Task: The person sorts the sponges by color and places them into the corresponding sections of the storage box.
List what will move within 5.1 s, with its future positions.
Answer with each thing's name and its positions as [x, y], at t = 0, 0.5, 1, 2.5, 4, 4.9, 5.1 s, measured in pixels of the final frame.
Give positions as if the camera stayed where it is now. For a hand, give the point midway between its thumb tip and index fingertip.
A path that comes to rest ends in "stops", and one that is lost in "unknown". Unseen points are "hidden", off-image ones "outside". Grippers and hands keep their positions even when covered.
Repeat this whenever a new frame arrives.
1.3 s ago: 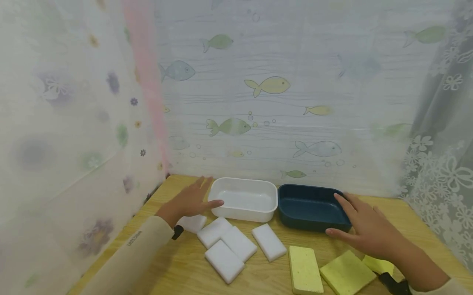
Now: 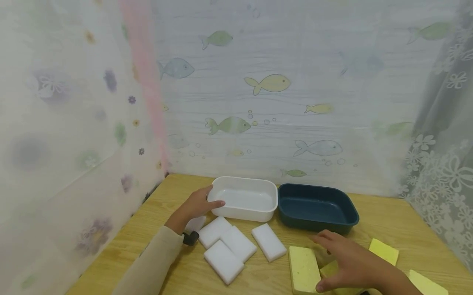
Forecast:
yellow rectangular sponge: [305, 270] [305, 270] [304, 268] [287, 226] [261, 190] [255, 194] [254, 196]
right hand: [309, 257] [308, 267] [308, 266] [291, 225] [264, 189] [259, 193] [258, 195]

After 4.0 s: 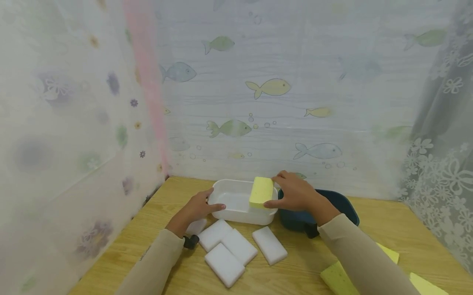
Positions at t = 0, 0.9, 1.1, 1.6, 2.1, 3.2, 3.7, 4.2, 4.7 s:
yellow rectangular sponge: [262, 193] [256, 197] [255, 199] [254, 201] stops
right hand: [265, 192] [260, 196] [259, 198] [258, 202] [259, 203] [273, 207] [298, 225] [323, 242] [350, 258]

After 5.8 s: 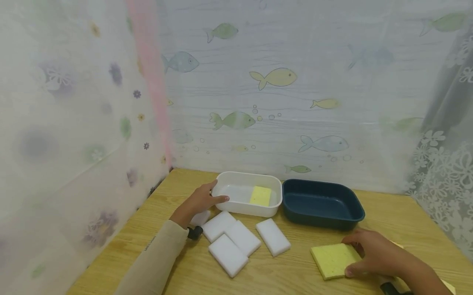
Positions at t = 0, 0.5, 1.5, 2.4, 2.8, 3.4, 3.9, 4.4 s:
yellow rectangular sponge: [335, 260] [326, 257] [320, 254] [319, 252] [319, 252] [320, 251] [314, 245] [305, 221]
right hand: [342, 257] [334, 254] [337, 258] [334, 257] [334, 257] [332, 257] [328, 250] [319, 228]

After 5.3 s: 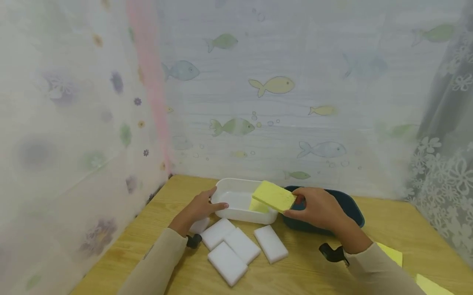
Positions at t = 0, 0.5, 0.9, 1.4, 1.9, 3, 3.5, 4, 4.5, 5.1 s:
yellow rectangular sponge: [273, 197] [267, 189] [264, 190] [264, 195] [263, 200] [264, 207] stops
right hand: [285, 206] [275, 201] [274, 203] [271, 204] [267, 206] [273, 218] [278, 213] [288, 219] [300, 233] [322, 242]

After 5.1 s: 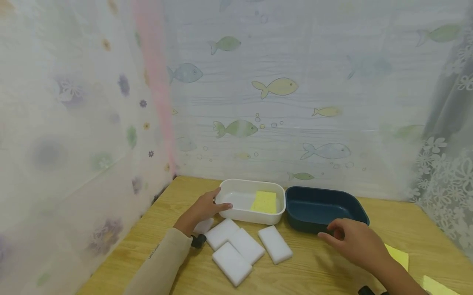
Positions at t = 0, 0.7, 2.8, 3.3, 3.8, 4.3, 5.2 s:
thick pale yellow sponge: [439, 288] hidden hidden [401, 284] [395, 284] [390, 283] [379, 276]
thin bright yellow sponge: [399, 257] [399, 257] hidden [377, 256] stops
right hand: [319, 236] [357, 242] unknown

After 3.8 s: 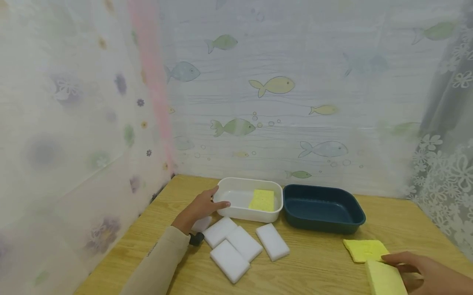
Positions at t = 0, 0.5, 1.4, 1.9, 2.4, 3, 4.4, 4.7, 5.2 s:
thick pale yellow sponge: [391, 280] [386, 280] [375, 272] [361, 258] [339, 239] [315, 220] [279, 199] [274, 195] [268, 193]

